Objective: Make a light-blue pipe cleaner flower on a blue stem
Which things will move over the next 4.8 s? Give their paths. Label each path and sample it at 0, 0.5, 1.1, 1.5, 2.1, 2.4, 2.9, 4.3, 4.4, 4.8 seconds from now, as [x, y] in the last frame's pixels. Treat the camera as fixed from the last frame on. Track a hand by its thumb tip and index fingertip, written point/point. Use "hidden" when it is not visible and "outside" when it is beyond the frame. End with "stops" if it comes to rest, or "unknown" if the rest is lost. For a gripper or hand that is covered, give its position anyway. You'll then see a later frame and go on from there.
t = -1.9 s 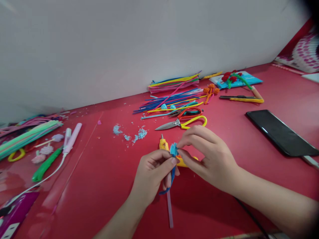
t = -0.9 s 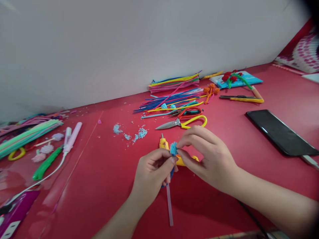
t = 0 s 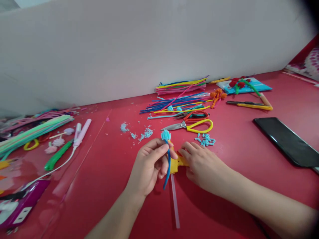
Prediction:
light-blue pipe cleaner flower on blue stem: [166, 137] [159, 134] [157, 134] [157, 135] [157, 134] [157, 134] [156, 134] [160, 135] [163, 135] [168, 139]
yellow hot glue gun: [174, 163] [203, 131] [201, 154] [201, 155] [200, 155] [198, 156] [197, 156] [173, 165] [181, 165] [181, 165]
left hand: [168, 145]/[172, 148] [162, 144]/[164, 148] [159, 143]/[161, 148] [159, 143]/[161, 148] [159, 143]/[161, 148] [159, 143]/[160, 148] [158, 142]/[159, 147] [164, 143]/[166, 148] [166, 144]/[167, 149] [171, 147]/[172, 152]
right hand: [189, 168]/[182, 160] [193, 140]/[195, 138] [189, 163]/[193, 167] [188, 163]/[191, 167] [186, 164]/[190, 165] [186, 163]/[198, 168] [185, 164]/[197, 170] [184, 160]/[180, 152] [194, 142]/[190, 139] [195, 134]/[193, 137]

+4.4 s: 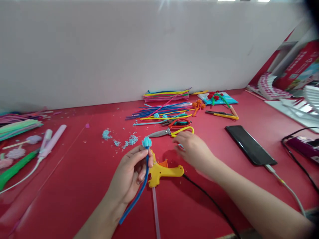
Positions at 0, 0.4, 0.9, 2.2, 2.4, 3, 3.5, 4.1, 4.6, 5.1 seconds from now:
light-blue pipe cleaner flower on blue stem: [147, 143] [152, 146] [154, 148] [160, 153] stops
left hand: [150, 152]/[151, 156] [154, 154]/[155, 159] [155, 155]/[158, 161] [159, 160]/[160, 167] [160, 160]/[161, 166] [162, 161]/[162, 166] [162, 161]/[162, 164] [162, 163]/[162, 166] stops
right hand: [177, 149]/[174, 146] [178, 141]/[177, 144] [172, 149]/[169, 148] [167, 161]/[168, 151] stops

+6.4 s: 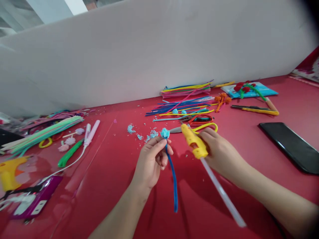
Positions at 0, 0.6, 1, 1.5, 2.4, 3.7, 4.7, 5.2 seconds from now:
light-blue pipe cleaner flower on blue stem: [165, 135] [164, 135] [164, 135] [164, 135] [156, 133] [178, 142] [186, 150] [187, 150]
yellow hot glue gun: [194, 141] [204, 148] [202, 149] [201, 148] [187, 152] [189, 164] stops
left hand: [167, 141]/[170, 143] [166, 142]/[167, 145] [165, 142]/[167, 146] [166, 142]/[167, 146] [160, 138]/[162, 142] [179, 149]/[183, 152] [186, 155]/[188, 161] [187, 156]/[189, 161]
right hand: [199, 150]/[196, 145] [197, 158]/[195, 160] [195, 158]/[200, 164] [193, 159]/[198, 165] [190, 160]/[192, 161] [191, 155]/[189, 157] [195, 149]/[195, 153] [196, 151]/[194, 151]

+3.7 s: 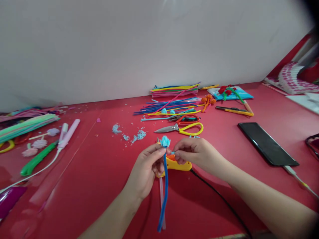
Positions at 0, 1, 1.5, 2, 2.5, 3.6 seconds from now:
light-blue pipe cleaner flower on blue stem: [165, 143] [173, 150] stops
left hand: [165, 149]/[169, 153] [172, 156]/[174, 161] [173, 156]/[175, 162] [172, 156]/[173, 159] [172, 158]/[173, 161] [171, 156]/[172, 159]
right hand: [177, 155]/[175, 157] [181, 149]/[180, 153] [182, 151]/[179, 151] [183, 154]/[179, 154] [183, 153]/[178, 155] [185, 151]/[180, 150]

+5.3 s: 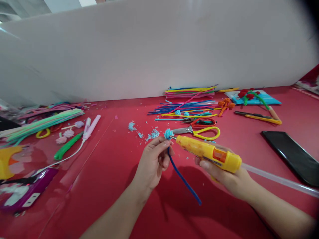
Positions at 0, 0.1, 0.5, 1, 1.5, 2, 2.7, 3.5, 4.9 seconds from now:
light-blue pipe cleaner flower on blue stem: [168, 135] [168, 134] [168, 135] [168, 135] [168, 135] [168, 135] [168, 134] [168, 135] [208, 170]
yellow hot glue gun: hidden [210, 152] [208, 152] [208, 152] [207, 153] [206, 153] [206, 155] [205, 155] [196, 130]
left hand: [170, 142]/[170, 146] [170, 142]/[170, 146] [170, 142]/[169, 146] [170, 142]/[168, 147] [170, 141]/[167, 148] [170, 142]/[167, 148] [170, 141]/[167, 148] [170, 142]/[167, 148] [210, 178]/[210, 176]

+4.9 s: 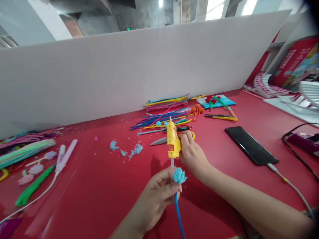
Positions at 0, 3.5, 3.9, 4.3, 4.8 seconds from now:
light-blue pipe cleaner flower on blue stem: [179, 177] [144, 151] [143, 151] [137, 148] [151, 152]
yellow hot glue gun: [173, 140] hidden hidden [166, 160] [165, 172]
left hand: [180, 183]/[181, 182] [147, 157]/[148, 159] [146, 157]/[147, 157] [140, 154]/[140, 154] [151, 160]/[153, 161]

